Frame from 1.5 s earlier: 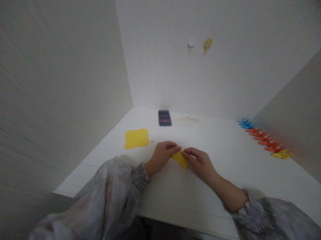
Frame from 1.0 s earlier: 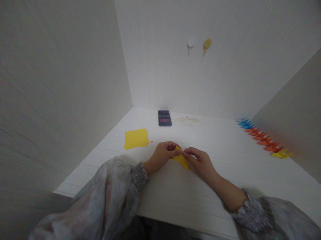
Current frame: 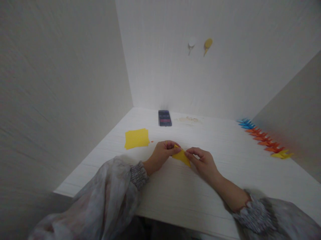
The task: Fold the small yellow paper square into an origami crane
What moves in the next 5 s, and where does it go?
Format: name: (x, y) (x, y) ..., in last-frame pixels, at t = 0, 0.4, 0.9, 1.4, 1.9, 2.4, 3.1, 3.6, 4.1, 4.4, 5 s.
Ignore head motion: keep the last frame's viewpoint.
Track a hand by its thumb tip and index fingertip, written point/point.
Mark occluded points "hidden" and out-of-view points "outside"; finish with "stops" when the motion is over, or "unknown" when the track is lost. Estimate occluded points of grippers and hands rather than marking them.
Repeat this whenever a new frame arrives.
folded yellow origami paper: (181, 157) (181, 157) (181, 156) (182, 156) (181, 157) (182, 159) (182, 161) (184, 157) (185, 162) (185, 158) (183, 164)
left hand: (182, 149)/(181, 148) (183, 151)/(180, 144) (179, 146)/(176, 141) (174, 140)/(172, 137) (178, 143)/(171, 136) (180, 145)/(173, 137) (182, 152)/(175, 140) (178, 144)/(174, 137) (184, 155)/(179, 142) (183, 151)/(178, 140) (185, 160)/(184, 150)

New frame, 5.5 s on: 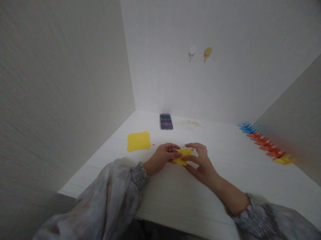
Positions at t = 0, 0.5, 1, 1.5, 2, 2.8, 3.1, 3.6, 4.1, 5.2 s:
folded yellow origami paper: (183, 156) (184, 155) (184, 153) (184, 154) (184, 155) (183, 147) (184, 147) stops
left hand: (182, 155)/(180, 149) (182, 157)/(181, 149) (183, 158)/(182, 148) (184, 162)/(182, 148) (185, 163)/(182, 148) (182, 156)/(178, 144) (182, 156)/(178, 144) (183, 157)/(178, 145) stops
right hand: (186, 162)/(182, 160) (187, 159)/(184, 159) (188, 155)/(188, 157) (187, 155)/(188, 158) (187, 154)/(189, 158) (193, 149)/(192, 150) (190, 151)/(191, 150) (186, 153)/(188, 154) stops

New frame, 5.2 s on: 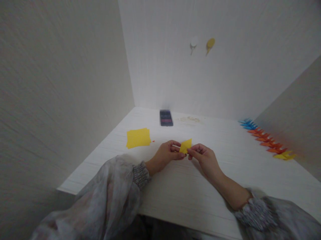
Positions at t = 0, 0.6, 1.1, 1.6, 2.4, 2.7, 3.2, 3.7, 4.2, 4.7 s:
left hand: (186, 156)/(181, 147) (183, 150)/(181, 146) (184, 151)/(180, 144) (184, 149)/(179, 144) (186, 152)/(179, 145) (186, 152)/(179, 144) (185, 150)/(176, 143) (186, 151)/(176, 143) (184, 151)/(175, 142) (187, 154)/(177, 144)
right hand: (188, 149)/(190, 152) (192, 147)/(193, 150) (191, 147)/(193, 149) (191, 146)/(193, 148) (189, 148)/(191, 151) (189, 148)/(192, 150) (190, 147)/(193, 145) (187, 151)/(194, 145) (192, 146)/(193, 142) (191, 148)/(196, 141)

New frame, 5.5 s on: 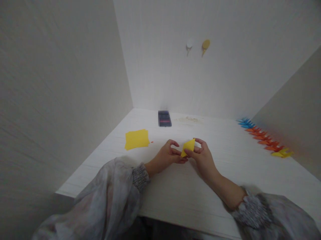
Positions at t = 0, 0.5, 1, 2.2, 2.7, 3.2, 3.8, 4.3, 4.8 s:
folded yellow origami paper: (188, 147) (190, 146) (189, 146) (182, 150) stops
left hand: (187, 158)/(178, 147) (185, 155)/(179, 146) (186, 159)/(180, 147) (182, 151)/(180, 146) stops
right hand: (187, 149)/(194, 140) (189, 147)/(196, 139) (188, 148)/(194, 140) (185, 151)/(185, 146) (184, 152)/(185, 150) (185, 153)/(185, 151) (184, 152)/(184, 151) (187, 153)/(186, 151) (187, 153)/(188, 152)

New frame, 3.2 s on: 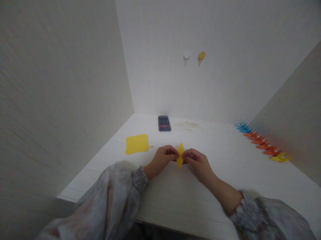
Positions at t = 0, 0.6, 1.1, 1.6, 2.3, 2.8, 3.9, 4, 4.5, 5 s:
left hand: (180, 157)/(178, 154) (181, 157)/(179, 154) (179, 155)/(179, 153) (179, 156)/(179, 150) (180, 157)/(178, 150) (180, 157)/(173, 147) stops
right hand: (184, 158)/(184, 156) (182, 157)/(182, 156) (185, 157)/(184, 156) (185, 158)/(185, 157) (185, 156)/(184, 154) (182, 156)/(181, 159) (182, 159)/(181, 161) stops

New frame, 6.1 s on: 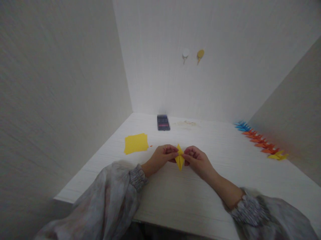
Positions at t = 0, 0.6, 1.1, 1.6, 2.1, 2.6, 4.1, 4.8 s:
left hand: (180, 154)/(178, 151) (178, 153)/(179, 153) (180, 158)/(178, 153) (178, 157)/(178, 153) (177, 160)/(180, 150) (177, 159)/(180, 149) (180, 161)/(181, 152) (180, 157)/(183, 155)
right hand: (183, 154)/(185, 154) (180, 162)/(180, 156) (180, 158)/(183, 159) (180, 162)/(181, 159) (184, 156)/(184, 154) (185, 155)/(185, 152) (182, 160)/(182, 158) (184, 163)/(181, 162)

